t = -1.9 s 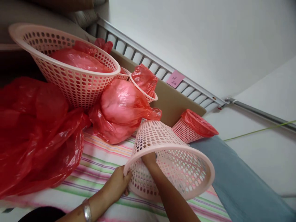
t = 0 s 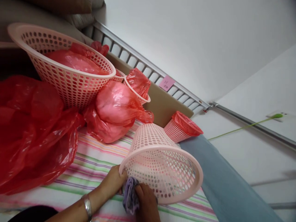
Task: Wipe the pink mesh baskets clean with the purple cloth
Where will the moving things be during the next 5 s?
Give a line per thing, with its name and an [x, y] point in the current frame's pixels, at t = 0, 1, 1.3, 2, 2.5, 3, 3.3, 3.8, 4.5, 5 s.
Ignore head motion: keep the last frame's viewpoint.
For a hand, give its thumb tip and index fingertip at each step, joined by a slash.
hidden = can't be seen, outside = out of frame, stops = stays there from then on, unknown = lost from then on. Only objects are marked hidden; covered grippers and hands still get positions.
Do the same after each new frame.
purple cloth: [130, 195] [152, 159] [134, 174] [150, 157] [136, 159] [130, 176] [138, 154] [137, 156] [131, 173] [152, 153]
left hand: [128, 169]/[129, 176] [133, 172]/[132, 183] [133, 170]/[132, 182] [125, 168]/[127, 173] [124, 165]/[126, 171] [124, 164]/[125, 171] [123, 164]/[126, 170] stops
right hand: [141, 199]/[133, 193] [142, 152]/[140, 148] [141, 180]/[137, 175] [138, 148]/[137, 146] [139, 160]/[136, 154] [134, 177]/[132, 176] [141, 152]/[140, 147] [142, 157]/[139, 151] [138, 175]/[135, 169] [141, 143]/[140, 140]

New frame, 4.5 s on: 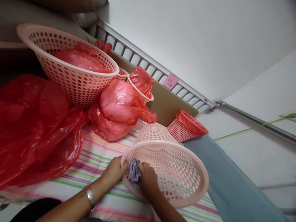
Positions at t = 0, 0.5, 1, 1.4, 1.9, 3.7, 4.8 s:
purple cloth: [134, 171] [155, 152] [134, 169] [134, 182] hidden [137, 155] [155, 153]
right hand: [141, 173]/[137, 167] [144, 142]/[143, 139] [142, 175]/[138, 167] [142, 184]/[138, 179] unknown

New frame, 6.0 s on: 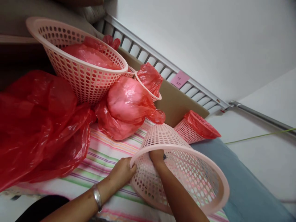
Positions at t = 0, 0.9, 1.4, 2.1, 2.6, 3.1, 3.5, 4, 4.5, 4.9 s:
purple cloth: [164, 157] [138, 191] [146, 157] [143, 160] [139, 180] [162, 155] [144, 159] [141, 174] [163, 155] [140, 162]
left hand: [135, 163]/[137, 168] [143, 169]/[141, 178] [137, 167]/[139, 172] [136, 166]/[138, 171] [135, 165]/[137, 170] [136, 165]/[139, 170] [135, 165]/[137, 170] [136, 165]/[137, 170] [138, 163]/[138, 170] [138, 162]/[138, 168]
right hand: [152, 148]/[151, 144] [147, 195]/[142, 188] [149, 156]/[147, 150] [148, 163]/[146, 156] [144, 181]/[141, 178] [150, 144]/[148, 142] [150, 163]/[147, 156] [147, 178]/[144, 172] [151, 144]/[150, 140] [145, 169]/[142, 163]

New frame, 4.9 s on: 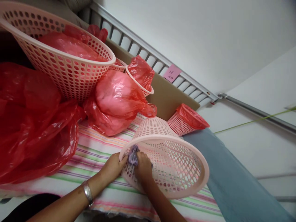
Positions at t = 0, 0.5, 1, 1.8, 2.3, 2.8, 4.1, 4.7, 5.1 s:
purple cloth: [133, 156] [136, 166] [155, 146] [131, 187] [157, 151] [157, 151] [155, 149] [132, 183] [155, 150]
left hand: [129, 155]/[130, 161] [131, 156]/[131, 162] [130, 156]/[132, 161] [128, 156]/[129, 163] [129, 157]/[131, 162] [136, 169]/[134, 176] [129, 161]/[132, 168] stops
right hand: [138, 162]/[135, 156] [142, 169]/[139, 163] [144, 137]/[143, 134] [141, 191]/[134, 184] [144, 141]/[143, 138] [145, 143]/[143, 141] [143, 139]/[142, 138] [139, 186]/[134, 180] [144, 141]/[143, 139]

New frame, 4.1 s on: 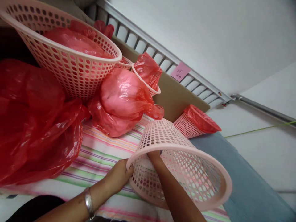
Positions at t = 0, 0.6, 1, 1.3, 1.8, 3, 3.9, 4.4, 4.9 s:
empty pink mesh basket: [176, 165] [173, 168] [176, 166] [175, 163] [174, 167] [176, 164] [175, 166] [172, 160] [171, 163]
purple cloth: [160, 152] [136, 188] [161, 153] [161, 151] [140, 181] hidden [144, 164] [141, 166] [139, 169]
left hand: [134, 166]/[137, 172] [134, 165]/[136, 170] [133, 166]/[136, 170] [135, 165]/[137, 170] [137, 169]/[138, 177] [136, 172]/[140, 176] [133, 169]/[139, 170] [130, 166]/[134, 168] [133, 167]/[137, 170]
right hand: [148, 141]/[147, 139] [143, 191]/[138, 185] [149, 143]/[148, 140] [148, 140]/[148, 137] [146, 183]/[143, 177] unknown

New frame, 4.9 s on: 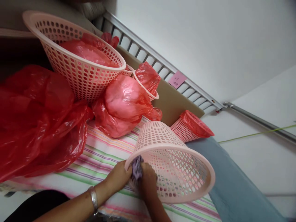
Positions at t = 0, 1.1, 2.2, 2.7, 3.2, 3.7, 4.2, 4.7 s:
empty pink mesh basket: [167, 162] [170, 162] [173, 170] [169, 161] [167, 159] [165, 162] [169, 160] [170, 161]
purple cloth: [137, 169] [157, 153] [134, 183] [154, 151] [146, 164] [133, 187] [155, 154] [149, 162]
left hand: [132, 166]/[136, 169] [135, 165]/[137, 169] [131, 164]/[134, 169] [130, 161]/[133, 165] [130, 163]/[135, 165] [130, 162]/[134, 165] [131, 165]/[135, 164] [137, 171]/[139, 172]
right hand: [142, 172]/[139, 167] [146, 142]/[145, 139] [137, 183]/[135, 177] [142, 144]/[142, 140] unknown

